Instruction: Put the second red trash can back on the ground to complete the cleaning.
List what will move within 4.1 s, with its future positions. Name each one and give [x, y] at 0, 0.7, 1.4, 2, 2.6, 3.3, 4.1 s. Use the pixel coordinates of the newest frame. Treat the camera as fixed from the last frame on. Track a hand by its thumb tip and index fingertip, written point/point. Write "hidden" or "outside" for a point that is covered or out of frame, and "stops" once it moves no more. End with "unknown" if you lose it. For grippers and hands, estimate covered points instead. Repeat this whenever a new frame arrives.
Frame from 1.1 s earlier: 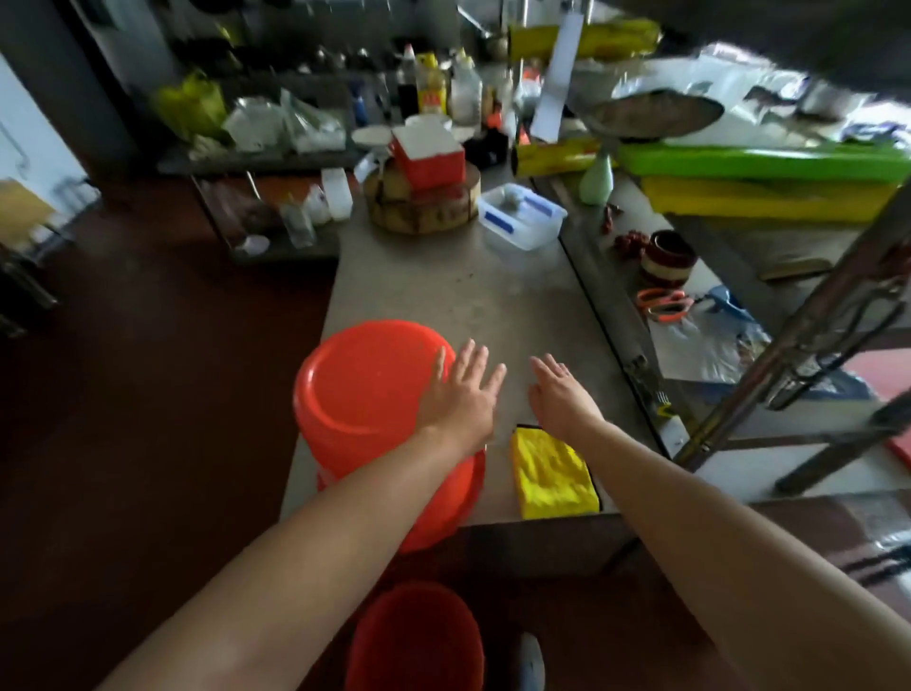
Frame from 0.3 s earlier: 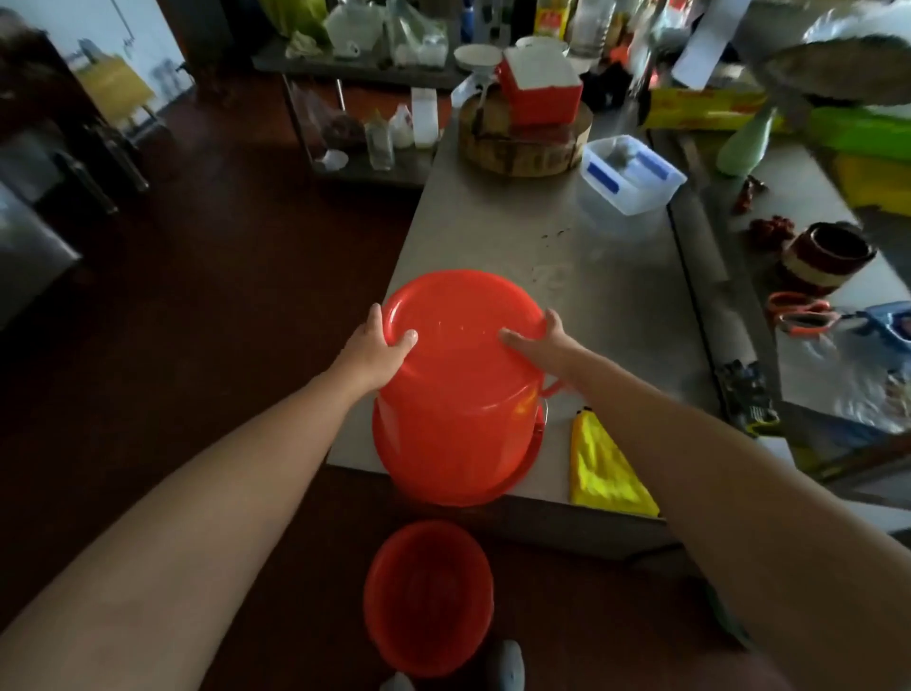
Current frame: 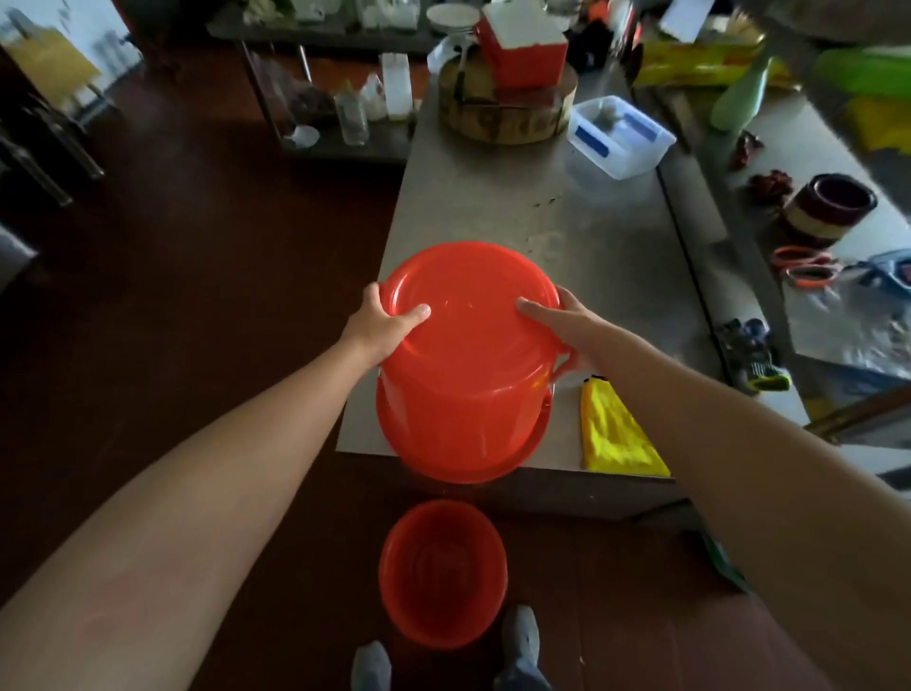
large red plastic bucket: [467, 362] [426, 391] [436, 443] [432, 446] [435, 498] outside outside
left hand: [429, 304]/[382, 285] [328, 320]/[351, 327] [423, 368]/[397, 319] [454, 367]/[439, 289] [483, 434]/[483, 387] outside outside
right hand: [509, 303]/[538, 293] [514, 338]/[530, 365] [460, 366]/[525, 338] [430, 421]/[504, 339] [511, 440]/[536, 393] outside/[816, 644] outside

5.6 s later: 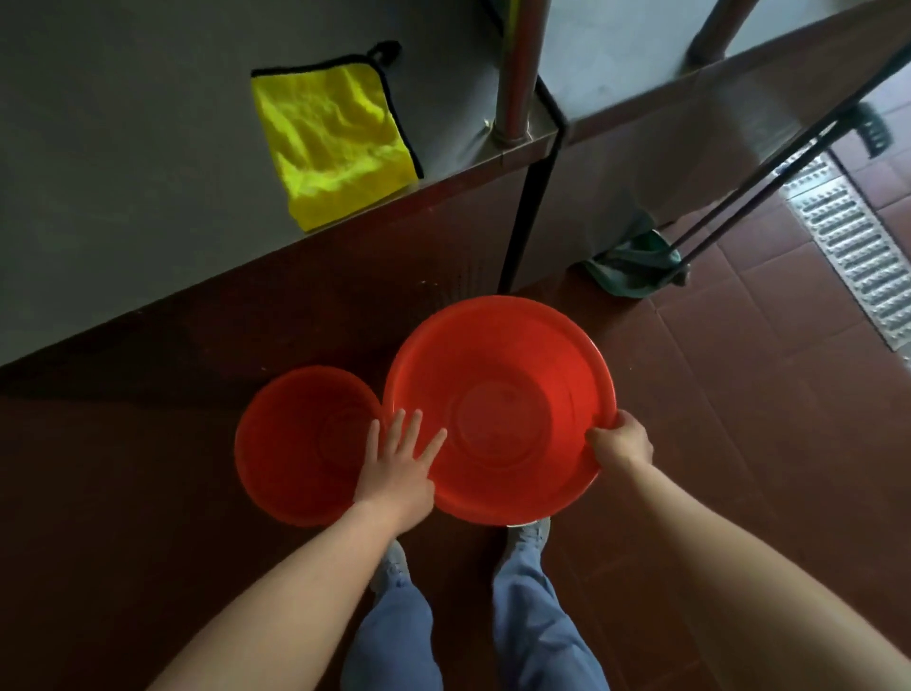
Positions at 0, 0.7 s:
large red plastic bucket: [501, 410] [476, 387]
left hand: [422, 473]/[439, 420] [463, 432]/[452, 401]
right hand: [593, 439]/[594, 423] [533, 420]/[534, 412]

